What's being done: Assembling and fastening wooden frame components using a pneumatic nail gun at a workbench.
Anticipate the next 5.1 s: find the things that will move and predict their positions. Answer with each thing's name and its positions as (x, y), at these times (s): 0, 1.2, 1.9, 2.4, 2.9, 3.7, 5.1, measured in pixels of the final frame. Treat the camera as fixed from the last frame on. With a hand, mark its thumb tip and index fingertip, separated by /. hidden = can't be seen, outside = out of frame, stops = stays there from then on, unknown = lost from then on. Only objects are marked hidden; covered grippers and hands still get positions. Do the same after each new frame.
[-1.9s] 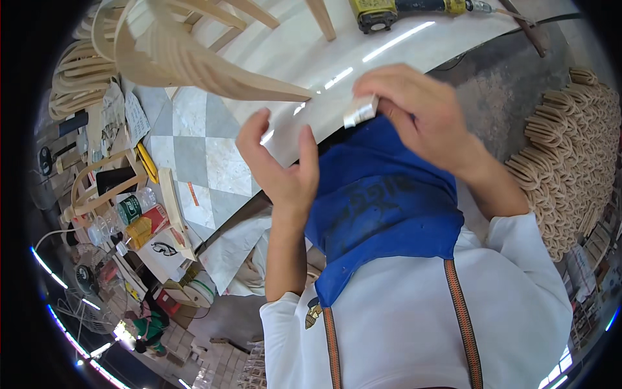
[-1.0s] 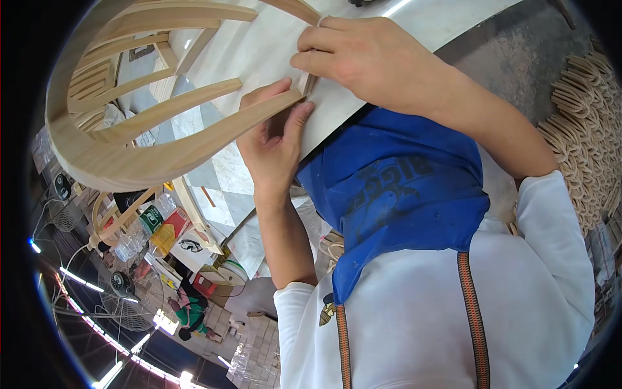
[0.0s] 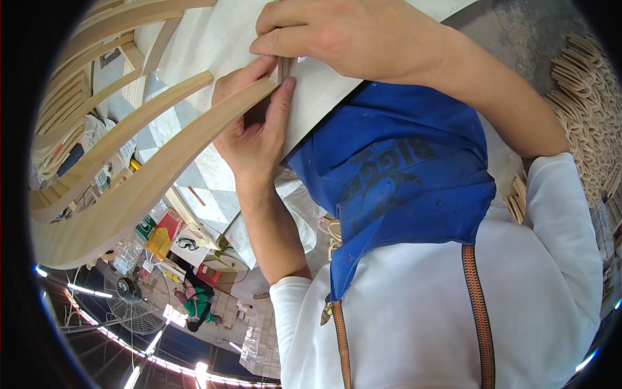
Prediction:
curved wooden arch frame: (117, 141) (110, 131) (107, 109) (114, 113) (121, 118) (117, 122) (113, 133)
short wooden slat: (284, 60) (284, 53) (287, 29) (280, 36) (276, 45) (277, 45) (256, 83)
yellow pneumatic nail gun: outside outside outside (411, 82) (387, 95) (387, 94) outside
left hand: (292, 85)/(270, 60) (289, 83)/(271, 57) (291, 79)/(277, 53) (287, 79)/(271, 55) (284, 82)/(266, 56) (283, 82)/(268, 56) (267, 104)/(251, 83)
right hand: (288, 50)/(281, 47) (290, 44)/(271, 35) outside (399, 77)/(415, 105) (375, 71)/(344, 82) (385, 91)/(350, 95) outside

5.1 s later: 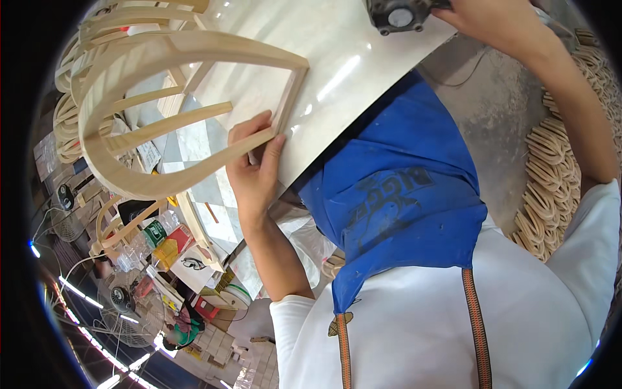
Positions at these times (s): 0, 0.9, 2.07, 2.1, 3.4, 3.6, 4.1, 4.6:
yellow pneumatic nail gun: (418, 12) (392, 84) (394, 102) (394, 101) (390, 104) (389, 104) (392, 105) (397, 92)
left hand: (295, 120)/(285, 99) (305, 76)/(300, 37) (305, 71)/(308, 46) stops
right hand: (503, 24)/(499, 10) (411, 60)/(394, 41) (411, 78)/(399, 65) (413, 77)/(400, 65) (398, 84)/(387, 74) (397, 86)/(390, 77) (395, 87)/(397, 80) (413, 65)/(403, 52)

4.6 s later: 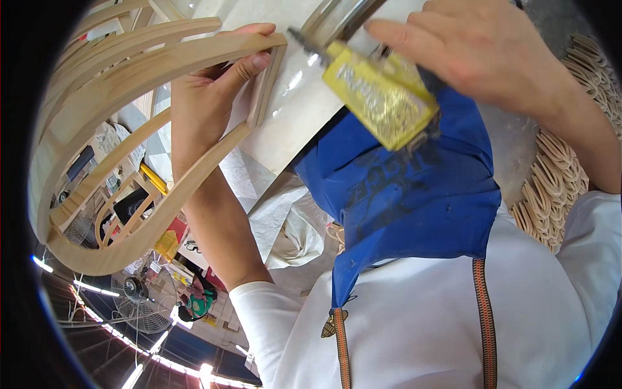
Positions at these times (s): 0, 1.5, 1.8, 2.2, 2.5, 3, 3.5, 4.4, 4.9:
curved wooden arch frame: (126, 136) outside (192, 2) (170, 61) (170, 61) (136, 116) (132, 148) stops
short wooden slat: (265, 86) (229, 89) (211, 98) (153, 68) (153, 68) (160, 69) (163, 64) stops
short wooden slat: hidden (150, 98) (156, 84) (183, 157) (302, 145) (286, 81) (280, 75) (278, 71) (278, 69)
yellow pneumatic nail gun: (389, 73) outside stops
left hand: (268, 58)/(268, 32) (166, 116)/(151, 109) (159, 101)/(152, 91) (198, 171)/(188, 164) (311, 165)/(296, 152) (277, 99)/(255, 83) (289, 97)/(270, 87) (293, 90)/(271, 71) (293, 92)/(273, 72)
right hand: (407, 38)/(393, 22) (272, 78)/(267, 56) (261, 99)/(250, 81) (315, 141)/(287, 123) (326, 156)/(303, 141) (318, 58)/(295, 47) (290, 57)/(285, 53) stops

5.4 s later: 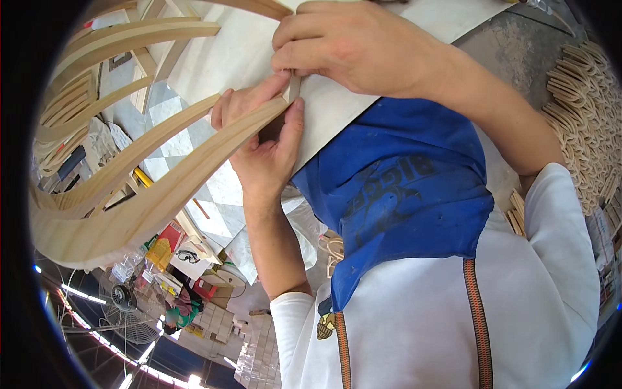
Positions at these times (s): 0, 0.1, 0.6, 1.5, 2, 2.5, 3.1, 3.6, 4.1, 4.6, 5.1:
curved wooden arch frame: (126, 151) (126, 140) (127, 140) (120, 111) (124, 113) (128, 114) (134, 116) (131, 117) (132, 117) (147, 101) (147, 101)
short wooden slat: (294, 76) (295, 73) (297, 56) (291, 46) (284, 52) (284, 55) (285, 58) (284, 58) (282, 57) (287, 55) (287, 55)
yellow pneumatic nail gun: outside outside outside (421, 131) (403, 134) (398, 139) (393, 135) (394, 139) (397, 129) (438, 121) (435, 105)
right hand: (313, 61)/(289, 61) (317, 58)/(286, 58) (421, 5)/outside (387, 101)/(369, 110) (376, 95)/(353, 107) (376, 95)/(352, 109) (374, 86)/(362, 108) (378, 92)/(353, 111) (388, 80)/(361, 99) (447, 86)/(418, 88) (439, 64)/(424, 78)

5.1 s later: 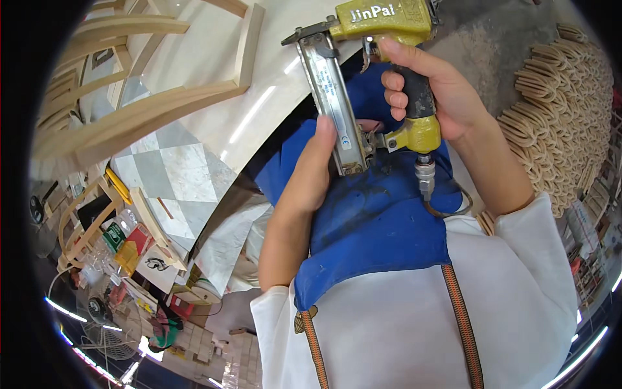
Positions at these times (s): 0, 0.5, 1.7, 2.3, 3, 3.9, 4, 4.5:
yellow pneumatic nail gun: (379, 78) (384, 76) (420, 25) (414, 44) (395, 36) (356, 46) (352, 48) (356, 38)
copper-colored nail strip: (165, 208) (165, 208) (175, 196) (179, 189) (351, 69) (422, 59) stops
left hand: (322, 108)/(365, 116) (349, 92)/(384, 120) (175, 207)/(171, 209) (179, 209)/(175, 208) (343, 58)/(357, 41) (318, 150)/(296, 119) (316, 151)/(286, 123) (332, 119)/(340, 116)
right hand: (384, 45)/(372, 61) (392, 53)/(384, 68) (443, 4)/(430, 12) (437, 8)/(424, 12) (408, 15)/(393, 27) (392, 17)/(369, 28) (392, 15)/(369, 25) (387, 4)/(361, 19)

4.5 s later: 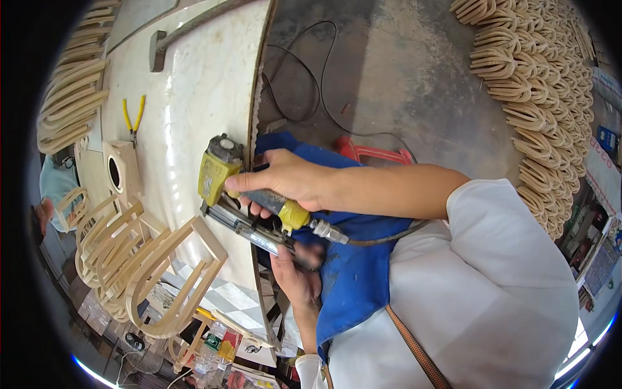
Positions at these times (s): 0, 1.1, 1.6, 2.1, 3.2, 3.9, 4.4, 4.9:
yellow pneumatic nail gun: (248, 199) (230, 193) (245, 256) (267, 251) (215, 206) (225, 174) (224, 181) (224, 183)
copper-colored nail strip: (345, 108) hidden hidden hidden (361, 71) (284, 200) (271, 229) (233, 220)
left hand: (276, 246)/(284, 236) (251, 240)/(268, 221) (260, 279)/(273, 262) (278, 267)/(296, 255) (241, 254)/(258, 238) (258, 232)/(274, 212) (259, 227)/(278, 209) (265, 224)/(284, 208)
right hand: (230, 187)/(238, 190) (344, 89)/(339, 102) (276, 87)/(278, 94) (184, 139)/(186, 143) (365, 72)/(362, 68) (287, 214)/(272, 193) (268, 244)/(240, 218) (239, 221)/(234, 214)

